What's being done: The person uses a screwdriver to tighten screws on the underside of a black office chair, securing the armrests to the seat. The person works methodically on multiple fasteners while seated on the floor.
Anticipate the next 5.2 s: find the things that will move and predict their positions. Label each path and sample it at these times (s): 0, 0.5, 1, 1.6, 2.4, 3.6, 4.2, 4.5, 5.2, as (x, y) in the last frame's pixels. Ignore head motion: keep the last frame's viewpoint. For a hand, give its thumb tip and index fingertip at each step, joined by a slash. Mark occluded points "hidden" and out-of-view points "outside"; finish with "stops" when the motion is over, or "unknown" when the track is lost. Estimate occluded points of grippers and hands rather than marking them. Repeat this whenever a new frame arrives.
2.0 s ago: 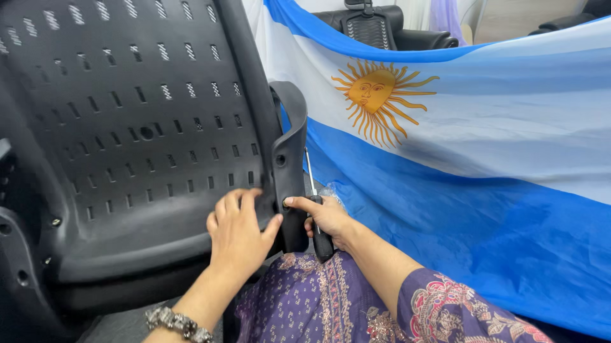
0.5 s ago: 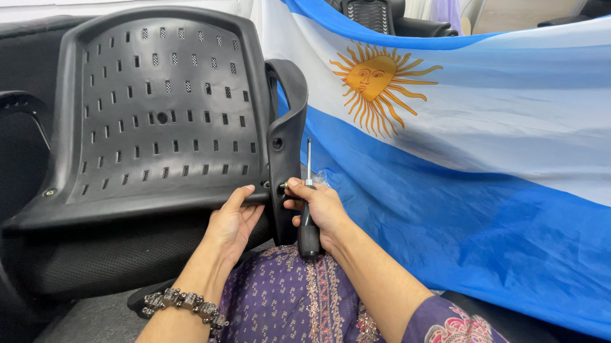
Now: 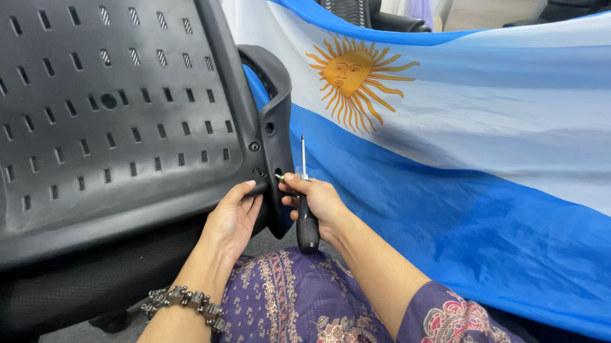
black perforated chair backrest: (110, 105) (143, 118) (137, 90) (128, 91) (134, 87) (101, 61) (148, 70) (74, 59) (94, 62)
black-handled screwdriver: (305, 198) (317, 191) (308, 160) (234, 160) (241, 217) (320, 158) (296, 102) (299, 95) (304, 96)
small metal screw: (279, 177) (290, 177) (258, 170) (215, 161) hidden hidden hidden hidden hidden
left hand: (252, 183)/(257, 180) (260, 171)/(269, 178) (181, 104)/(197, 118) (168, 121)/(166, 112) outside outside outside (238, 191)/(250, 221) (259, 191)/(273, 214)
right hand: (290, 176)/(284, 182) (287, 182)/(293, 184) (288, 149)/(287, 149) (215, 164)/(221, 167) (224, 223)/(230, 224) (300, 147)/(302, 152) (286, 79)/(284, 84) (286, 72)/(285, 76) (291, 71)/(290, 74)

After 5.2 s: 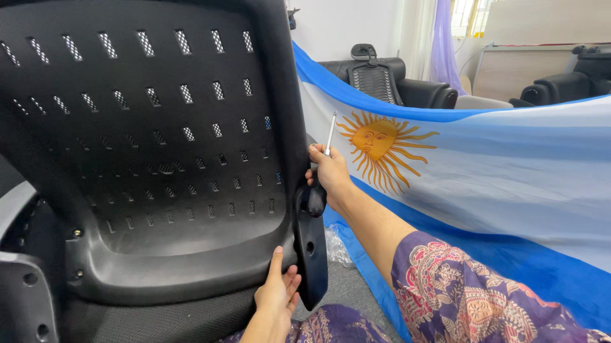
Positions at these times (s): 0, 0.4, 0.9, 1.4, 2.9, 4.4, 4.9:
black perforated chair backrest: (162, 148) (167, 142) (171, 144) (166, 144) (165, 119) (150, 132) (169, 130)
black-handled screwdriver: (323, 167) (328, 166) (329, 169) (331, 168) (329, 234) (330, 220) (330, 222)
left hand: (281, 250)/(292, 271) (326, 257)/(316, 290) (305, 226)/(286, 213) (310, 205)/(311, 169) (285, 153)/(286, 134) (293, 172)/(302, 144) (295, 174)/(303, 149)
right hand: (311, 147)/(311, 149) (316, 147)/(316, 151) (311, 152)/(310, 155) (312, 153)/(310, 155) (309, 222)/(309, 224) (308, 219)/(309, 214) (308, 223)/(309, 215)

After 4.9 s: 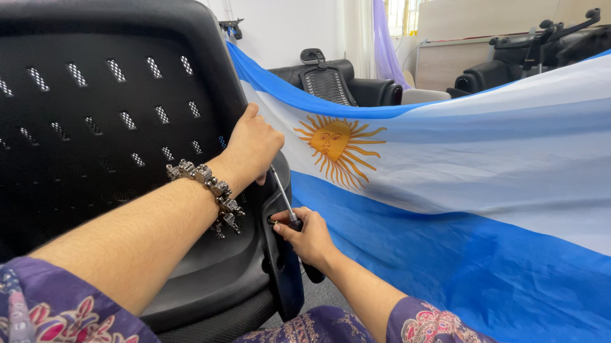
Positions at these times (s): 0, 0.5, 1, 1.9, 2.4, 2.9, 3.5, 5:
black perforated chair backrest: (119, 152) (120, 158) (119, 156) (111, 163) (126, 159) (129, 167) stops
black-handled screwdriver: (295, 222) (293, 222) (293, 220) (304, 248) (304, 256) (304, 255) (307, 246) (298, 248)
left hand: (255, 181)/(260, 156) (255, 182)/(260, 155) (255, 182)/(259, 157) (254, 184)/(259, 159) (269, 207)/(268, 171) (278, 220)/(267, 179) (277, 214)/(265, 179) (275, 214)/(260, 176)
right hand: (274, 227)/(274, 219) (272, 225)/(275, 222) (271, 223)/(274, 221) (270, 225)/(274, 226) (267, 226)/(273, 228) (266, 223)/(278, 227) (268, 222)/(282, 228) (299, 262)/(299, 239)

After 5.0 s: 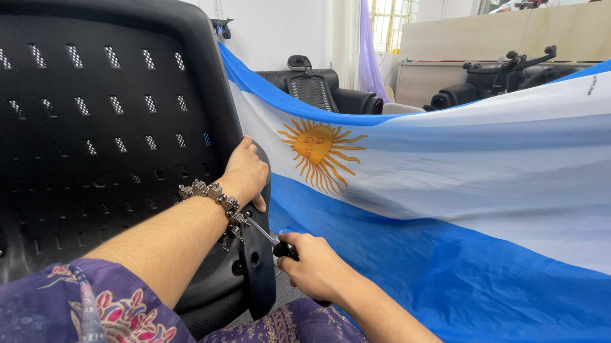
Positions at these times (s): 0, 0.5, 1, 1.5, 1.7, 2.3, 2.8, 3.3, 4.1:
black perforated chair backrest: (115, 162) (117, 161) (118, 165) (130, 167) (133, 187) (118, 206) (118, 206) (118, 206) (131, 210)
black-handled screwdriver: (282, 249) (282, 250) (281, 253) (303, 244) (287, 207) (284, 214) (274, 191) (274, 202) (146, 252)
left hand: (259, 215)/(247, 177) (262, 216)/(247, 178) (247, 222)/(235, 189) (253, 211)/(231, 193) (261, 199)/(242, 186) (261, 194)/(256, 203) (250, 185)/(252, 202) (235, 199)/(239, 203) (54, 269)/(70, 275)
right hand: (283, 262)/(282, 240) (282, 256)/(277, 248) (279, 263)/(278, 243) (278, 249)/(296, 257) (265, 215)/(274, 210) (259, 207)/(268, 206) (247, 207)/(268, 182) (250, 208)/(263, 194) (125, 267)/(142, 265)

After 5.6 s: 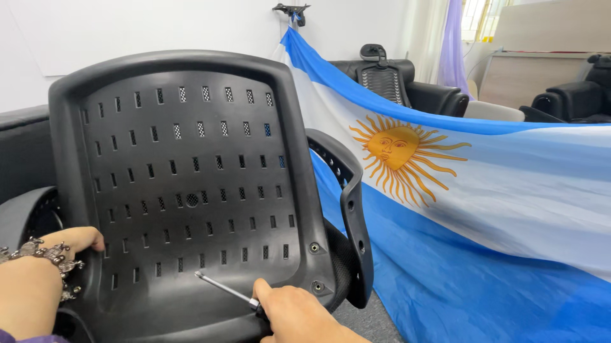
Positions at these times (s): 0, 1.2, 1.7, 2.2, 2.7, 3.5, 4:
black perforated chair backrest: (191, 195) (218, 157) (226, 162) (217, 166) (211, 166) (212, 166) (219, 157)
black-handled screwdriver: (256, 305) (301, 248) (246, 286) (244, 283) (229, 274) (73, 4) outside
left hand: (137, 211)/(106, 215) (115, 196)/(108, 182) (126, 206)/(117, 199) (113, 198)/(103, 196) (126, 222)/(82, 206) (132, 224)/(94, 211) (123, 237)/(95, 269)
right hand: (267, 339)/(265, 301) (291, 273)/(298, 251) (243, 317)/(236, 257) (231, 316)/(232, 271) (204, 299)/(219, 294) (43, 41)/outside (99, 36)/outside

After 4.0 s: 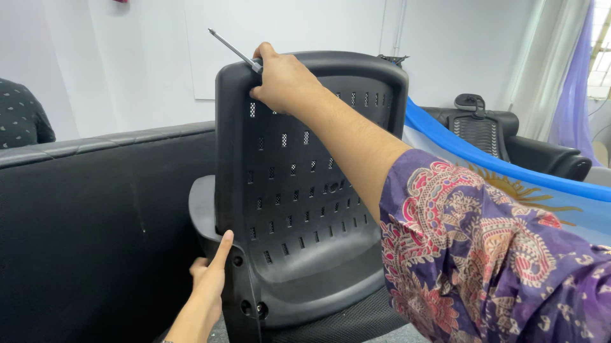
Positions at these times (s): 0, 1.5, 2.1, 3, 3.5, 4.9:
black-handled screwdriver: (258, 68) (302, 108) (300, 110) (284, 275) (280, 281) (283, 265)
left hand: (230, 236)/(204, 257) (212, 249)/(235, 265) (210, 255)/(228, 268) (217, 259)/(234, 264) (227, 265)/(250, 275) (228, 262)/(256, 271)
right hand: (254, 95)/(260, 63) (255, 90)/(275, 92) (251, 81)/(273, 91) (266, 288)/(263, 284) (263, 285)/(278, 278) (259, 279)/(275, 271)

